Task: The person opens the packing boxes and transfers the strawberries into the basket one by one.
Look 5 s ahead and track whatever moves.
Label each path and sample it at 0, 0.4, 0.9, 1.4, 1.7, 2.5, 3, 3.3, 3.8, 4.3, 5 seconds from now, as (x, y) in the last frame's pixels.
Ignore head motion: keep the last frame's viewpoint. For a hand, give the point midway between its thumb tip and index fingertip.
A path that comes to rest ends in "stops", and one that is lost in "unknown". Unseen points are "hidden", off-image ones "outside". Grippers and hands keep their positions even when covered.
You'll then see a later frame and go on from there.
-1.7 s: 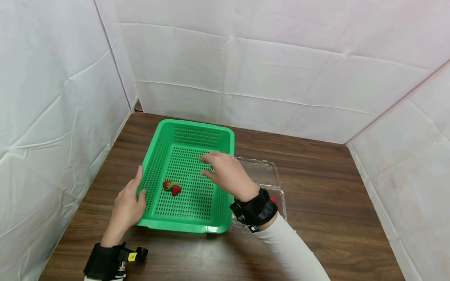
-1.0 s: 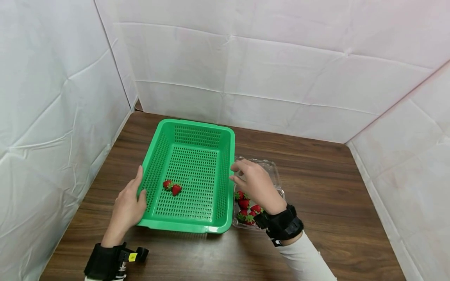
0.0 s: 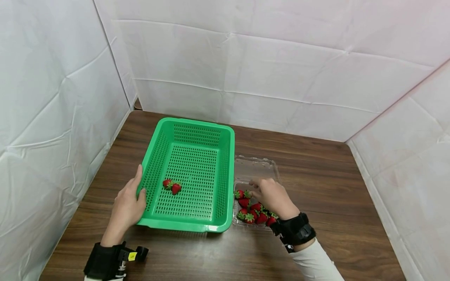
small red strawberry: (248, 194) (248, 194) (250, 195) (249, 196) (249, 196) (246, 189) (239, 183) (234, 182) (226, 179) (219, 176) (209, 175)
right hand: (250, 188) (248, 192) (247, 195) (250, 199) (250, 199) (242, 189) (236, 183) (233, 181) (225, 180) (220, 175) (210, 175)

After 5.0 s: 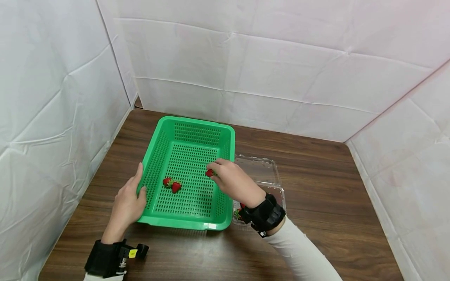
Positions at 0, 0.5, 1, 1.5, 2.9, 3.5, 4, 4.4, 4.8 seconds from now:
small red strawberry: (210, 173) (204, 173) (195, 175) (189, 178) (186, 183) hidden hidden hidden hidden
right hand: (211, 174) (205, 173) (197, 174) (192, 176) (192, 180) (190, 184) (190, 187) stops

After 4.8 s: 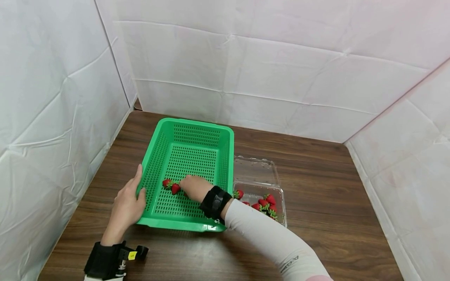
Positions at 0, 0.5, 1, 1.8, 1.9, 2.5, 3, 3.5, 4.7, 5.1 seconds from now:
right hand: (191, 189) (192, 188) (192, 179) (209, 173) (212, 173) (235, 177) (245, 188) (247, 195) (247, 206) (247, 206)

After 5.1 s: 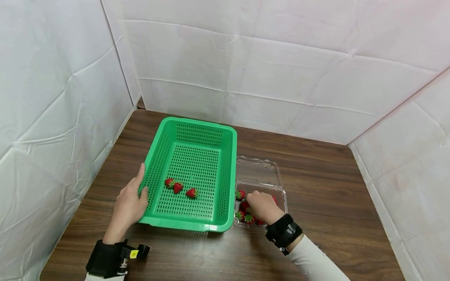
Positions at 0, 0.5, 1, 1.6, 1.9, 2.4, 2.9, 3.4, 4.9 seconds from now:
plump red strawberry: (245, 206) (246, 203) (247, 196) (246, 189) (245, 184) (240, 180) (227, 174) (218, 173) (200, 172)
right hand: (249, 207) (250, 204) (247, 197) (247, 189) (245, 184) (240, 180) (227, 174) (219, 174) (202, 171)

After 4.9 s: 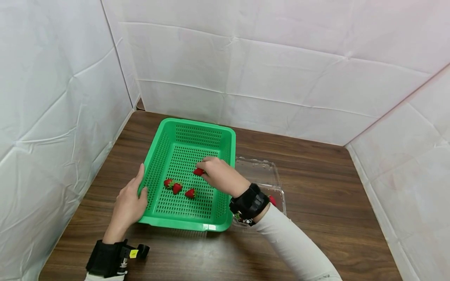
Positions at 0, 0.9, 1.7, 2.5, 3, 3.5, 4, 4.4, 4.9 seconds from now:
plump red strawberry: (199, 172) (193, 177) (189, 181) (187, 186) hidden hidden hidden hidden (190, 183)
right hand: (201, 171) (197, 176) (195, 178) (191, 181) (188, 182) (189, 183) (190, 182) (185, 177) (197, 164)

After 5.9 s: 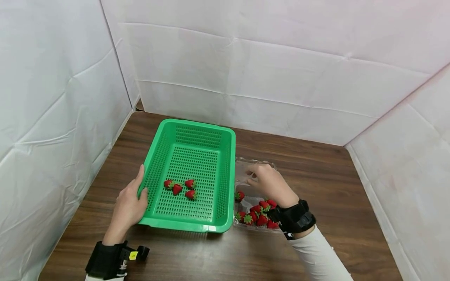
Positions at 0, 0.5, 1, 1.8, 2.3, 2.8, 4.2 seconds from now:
red strawberry with leafy top: (240, 216) (240, 216) (240, 215) (240, 215) (240, 210) (246, 201) (228, 183)
right hand: (245, 177) (244, 207) (240, 213) (241, 214) (240, 208) (242, 200) (228, 182)

